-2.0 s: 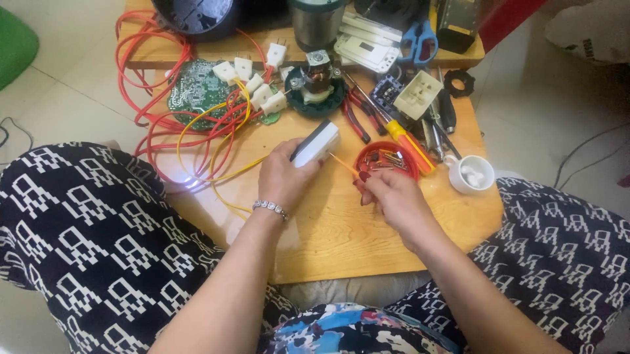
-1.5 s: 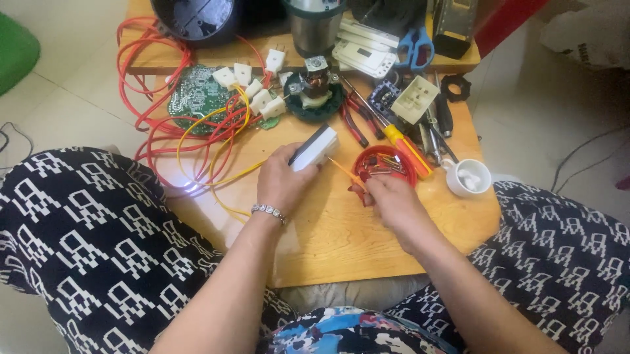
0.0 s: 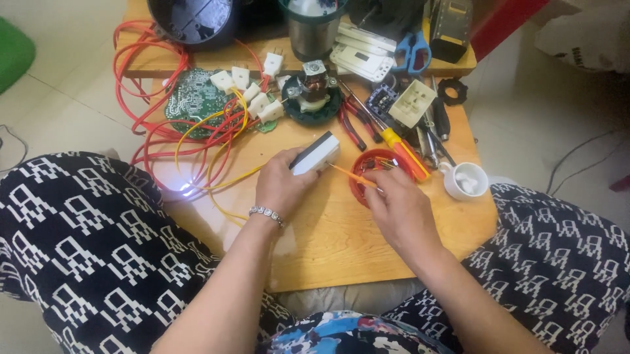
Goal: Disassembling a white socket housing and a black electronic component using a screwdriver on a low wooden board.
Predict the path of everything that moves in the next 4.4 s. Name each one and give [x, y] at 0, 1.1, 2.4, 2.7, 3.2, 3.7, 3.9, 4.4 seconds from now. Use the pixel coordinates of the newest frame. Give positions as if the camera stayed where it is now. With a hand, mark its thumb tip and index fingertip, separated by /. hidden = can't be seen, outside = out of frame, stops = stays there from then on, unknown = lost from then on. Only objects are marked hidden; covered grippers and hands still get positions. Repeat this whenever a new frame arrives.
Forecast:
small orange screwdriver: [358, 178] [350, 178] [348, 179] stops
right hand: [370, 192]/[363, 178] [356, 186]/[352, 182] [355, 190]/[345, 180] [356, 184]/[353, 185] [352, 194]/[345, 183] [352, 187]/[345, 188] stops

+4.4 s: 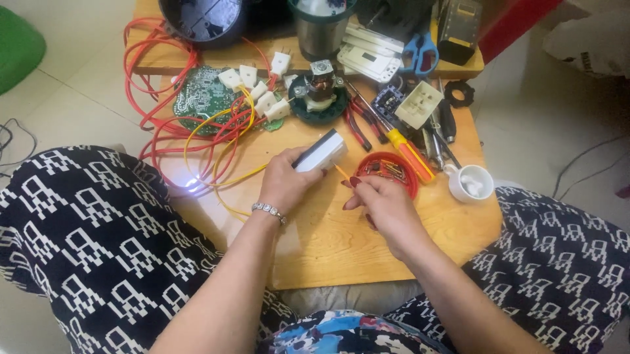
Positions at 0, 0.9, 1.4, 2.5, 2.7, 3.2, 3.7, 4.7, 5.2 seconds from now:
right hand: [357, 185]/[346, 183] [355, 193]/[347, 179] [359, 194]/[351, 179] [356, 195]/[345, 181] [356, 198]/[346, 183] [356, 200]/[349, 184] [358, 200]/[349, 188] [357, 194]/[346, 185] [346, 198]/[345, 186]

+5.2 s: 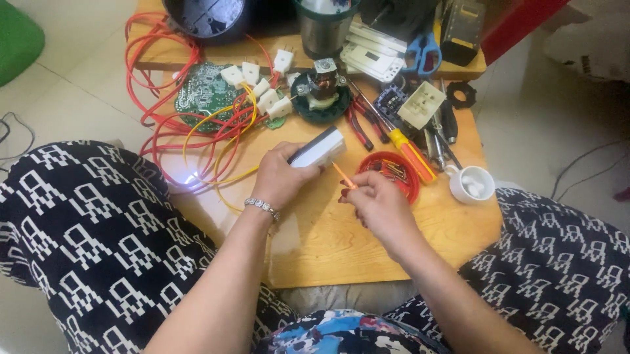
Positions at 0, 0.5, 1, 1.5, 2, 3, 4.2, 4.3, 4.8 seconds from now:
right hand: [347, 197]/[347, 186] [356, 189]/[345, 187] [350, 190]/[342, 175] [361, 182]/[346, 179] [354, 182]/[345, 171] [353, 184]/[343, 175] [359, 180]/[366, 190] [357, 184]/[363, 192] [357, 183]/[344, 184]

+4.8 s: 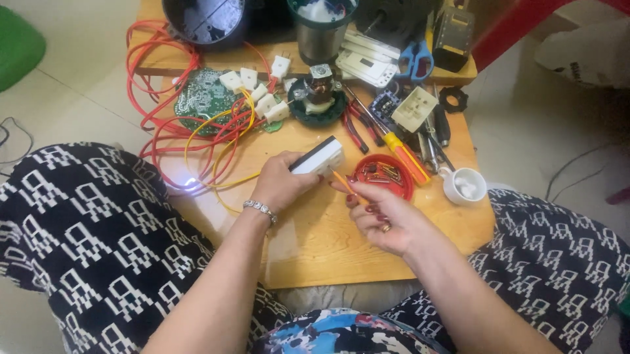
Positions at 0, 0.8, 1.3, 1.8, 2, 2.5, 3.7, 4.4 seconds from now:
white socket housing with black base: [316, 157] [313, 153] [314, 154] [308, 149] [331, 166] [338, 164] [341, 149] [339, 145]
small orange screwdriver: [349, 187] [347, 180] [347, 182] [354, 169] [380, 142] hidden [378, 140] [375, 137]
left hand: [320, 180]/[312, 162] [318, 175]/[307, 155] [319, 178]/[308, 157] [323, 161]/[309, 145] [338, 178]/[328, 159] [341, 172]/[327, 153] [337, 170]/[315, 133] [335, 165]/[320, 138]
right hand: [353, 184]/[341, 185] [350, 178]/[346, 178] [358, 179]/[348, 178] [350, 165]/[352, 170] [362, 143]/[366, 148] [350, 148]/[362, 160] [363, 133]/[372, 155] [359, 129]/[365, 146]

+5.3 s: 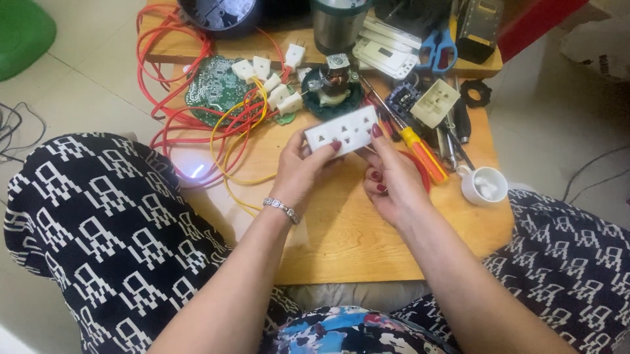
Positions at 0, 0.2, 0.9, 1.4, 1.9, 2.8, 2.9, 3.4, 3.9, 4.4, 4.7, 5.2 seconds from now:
white socket housing with black base: [342, 133] [338, 133] [337, 145] stops
small orange screwdriver: [384, 146] [382, 150] [363, 174] stops
left hand: [342, 144]/[323, 126] [341, 148]/[321, 126] [341, 160]/[322, 133] [340, 162]/[323, 134] [340, 163]/[323, 136] [340, 162]/[322, 138] [340, 163]/[323, 138] [341, 161]/[322, 136] [341, 161]/[322, 138] [340, 162]/[323, 137] stops
right hand: [371, 122]/[365, 138] [386, 149]/[379, 166] [369, 187]/[359, 171] [369, 188]/[357, 173] [368, 186]/[357, 171] [368, 186]/[356, 172] [368, 186]/[355, 172] [369, 183]/[358, 169] [368, 184]/[356, 171] [368, 184]/[355, 171] [360, 190]/[353, 172] [368, 186]/[355, 175]

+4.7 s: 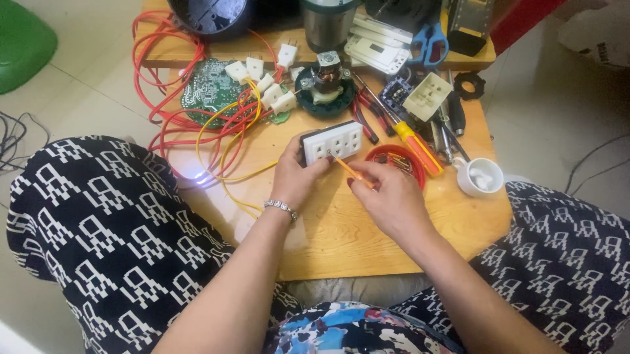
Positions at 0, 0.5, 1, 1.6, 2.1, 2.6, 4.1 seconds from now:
right hand: [355, 186]/[349, 168] [363, 181]/[350, 171] [357, 181]/[347, 172] [358, 185]/[347, 173] [357, 183]/[348, 173] [359, 181]/[349, 172] [359, 186]/[359, 180]

